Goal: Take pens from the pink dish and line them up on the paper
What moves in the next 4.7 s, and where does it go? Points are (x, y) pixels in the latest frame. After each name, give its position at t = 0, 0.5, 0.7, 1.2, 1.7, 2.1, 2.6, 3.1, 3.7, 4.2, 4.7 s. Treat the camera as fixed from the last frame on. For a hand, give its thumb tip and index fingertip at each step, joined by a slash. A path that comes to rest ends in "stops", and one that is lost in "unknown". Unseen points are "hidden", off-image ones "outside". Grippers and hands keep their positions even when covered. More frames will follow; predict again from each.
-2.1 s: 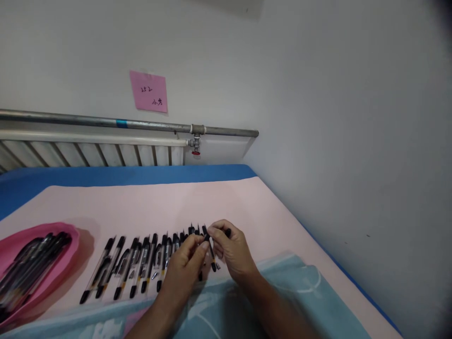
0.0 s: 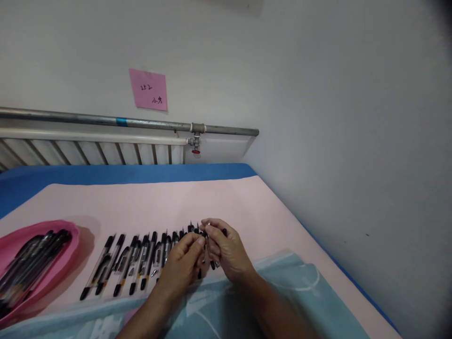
clear pen barrel with black ends: (197, 255) (197, 255) (197, 255) (198, 257) (197, 259) (190, 261) (188, 260) (199, 259) (226, 222) (225, 218) (224, 235)
black and clear pen cap: (224, 233) (223, 232) (226, 231) (235, 225) (239, 224) (263, 207) (242, 219) (218, 233) (246, 213) (238, 208) (230, 216)
thin black ink refill: hidden hidden hidden (214, 230) (213, 233) (238, 218) (221, 222) stops
left hand: (206, 235)/(206, 246) (205, 236)/(204, 248) (205, 235)/(204, 249) (209, 239)/(206, 252) (211, 240)/(208, 252) (208, 241)/(204, 255) (204, 239)/(203, 249) (205, 238)/(201, 232) (205, 238)/(201, 229) (206, 239)/(205, 234) (208, 242)/(209, 240)
right hand: (208, 226)/(207, 226) (207, 225)/(207, 226) (207, 226)/(207, 227) (219, 218)/(218, 219) (222, 217)/(223, 215) (248, 201)/(249, 201) unknown

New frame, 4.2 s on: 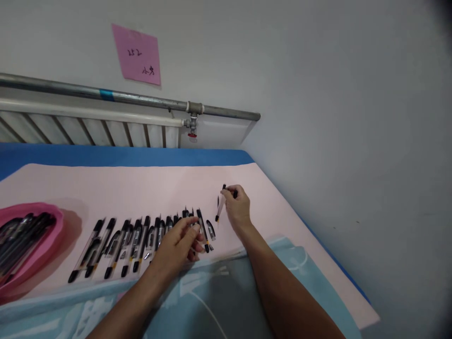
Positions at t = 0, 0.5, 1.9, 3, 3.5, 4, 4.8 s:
clear pen barrel with black ends: (220, 203) (219, 220) (213, 226) stops
black and clear pen cap: (234, 194) (226, 202) (221, 214) (224, 221) (217, 222) stops
left hand: (201, 223)/(200, 219) (203, 227)/(204, 225) (193, 223)/(196, 218) (196, 227)/(198, 224) (193, 225)/(195, 220) (104, 198)/(111, 192) (44, 228)/(30, 233)
right hand: (225, 190)/(227, 190) (219, 203)/(218, 205) (220, 219)/(216, 219) (225, 223)/(222, 220) (225, 220)/(219, 218) (224, 213)/(222, 218) (225, 215)/(223, 218)

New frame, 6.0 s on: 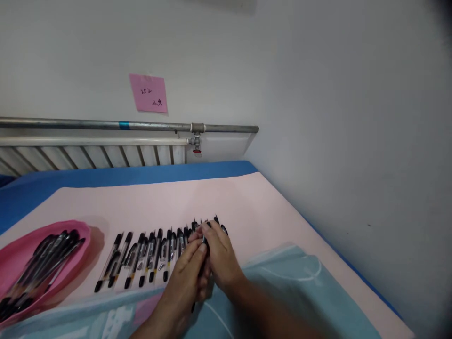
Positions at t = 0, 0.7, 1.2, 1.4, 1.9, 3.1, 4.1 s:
clear pen barrel with black ends: (200, 273) (190, 269) (188, 255) (189, 256) (192, 259) (191, 261) (193, 268)
black and clear pen cap: (206, 235) (224, 216) (212, 231) (213, 231) (215, 229) (217, 230) (248, 212)
left hand: (206, 242)/(209, 242) (202, 239)/(205, 241) (201, 244)/(203, 244) (202, 244)/(204, 249) (204, 242)/(205, 255) (199, 239)/(196, 258) (204, 245)/(208, 260)
right hand: (205, 225)/(198, 233) (219, 215)/(218, 215) (197, 231)/(205, 236) (198, 230)/(206, 236) (199, 229)/(204, 232) (199, 229)/(202, 230) (234, 204)/(236, 207)

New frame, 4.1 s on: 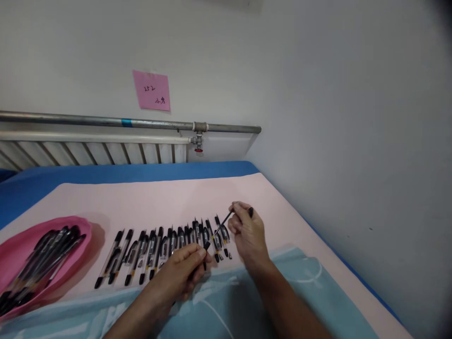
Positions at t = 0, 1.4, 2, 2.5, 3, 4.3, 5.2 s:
clear pen barrel with black ends: (194, 266) (188, 267) (184, 265) (188, 268) (234, 231) (228, 235) (228, 235)
black and clear pen cap: (250, 212) (221, 227) (219, 229) (235, 218) (247, 209) (235, 216) (241, 230)
thin black ink refill: (223, 222) (204, 258) (198, 257) (226, 242) (246, 230) (233, 233) (232, 234)
left hand: (206, 244)/(209, 259) (199, 240)/(206, 249) (195, 237)/(203, 246) (199, 238)/(202, 252) (197, 234)/(202, 245) (200, 242)/(204, 252) (204, 248)/(207, 256)
right hand: (236, 203)/(238, 206) (204, 225)/(209, 227) (203, 227)/(208, 228) unknown

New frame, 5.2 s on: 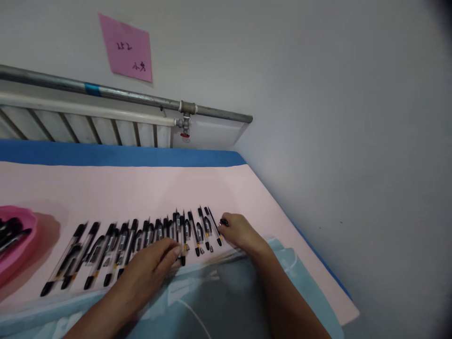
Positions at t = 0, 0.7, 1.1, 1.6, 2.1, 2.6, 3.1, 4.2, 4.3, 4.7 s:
clear pen barrel with black ends: hidden hidden hidden hidden hidden hidden (156, 266) (175, 260) (171, 254) (151, 251)
black and clear pen cap: hidden hidden hidden hidden hidden hidden (173, 227) (210, 217) (221, 212) (188, 219)
left hand: (183, 245)/(185, 252) (182, 249)/(185, 251) (180, 247)/(182, 247) (86, 211)/(99, 207) unknown
right hand: (221, 224)/(222, 227) (222, 220)/(219, 217) (222, 219)/(216, 220) (224, 214)/(220, 216) (222, 213)/(220, 215) (223, 216)/(219, 218) (200, 215)/(194, 219) (216, 205)/(209, 206) (221, 202)/(218, 203) (168, 212)/(173, 218)

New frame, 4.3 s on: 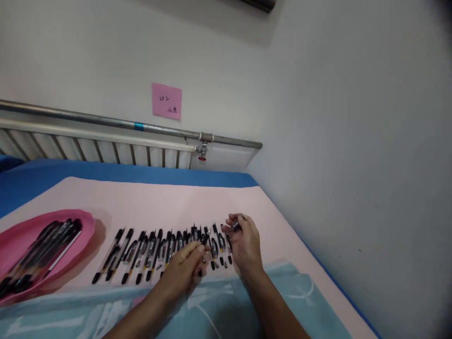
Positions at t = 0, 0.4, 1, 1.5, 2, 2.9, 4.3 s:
clear pen barrel with black ends: (194, 259) (181, 252) (185, 253) (186, 256) (187, 257) (187, 255) (186, 262)
black and clear pen cap: (236, 227) (210, 228) (210, 234) (212, 233) (214, 234) (214, 237) (229, 230)
left hand: (207, 245)/(210, 251) (194, 239)/(197, 244) (195, 245)/(199, 252) (195, 239)/(197, 255) (197, 243)/(197, 259) stops
right hand: (236, 217)/(234, 219) (196, 221)/(198, 227) (196, 229)/(198, 235) (198, 226)/(198, 227) (197, 228)/(200, 232) (198, 227)/(195, 230) (212, 221)/(211, 223)

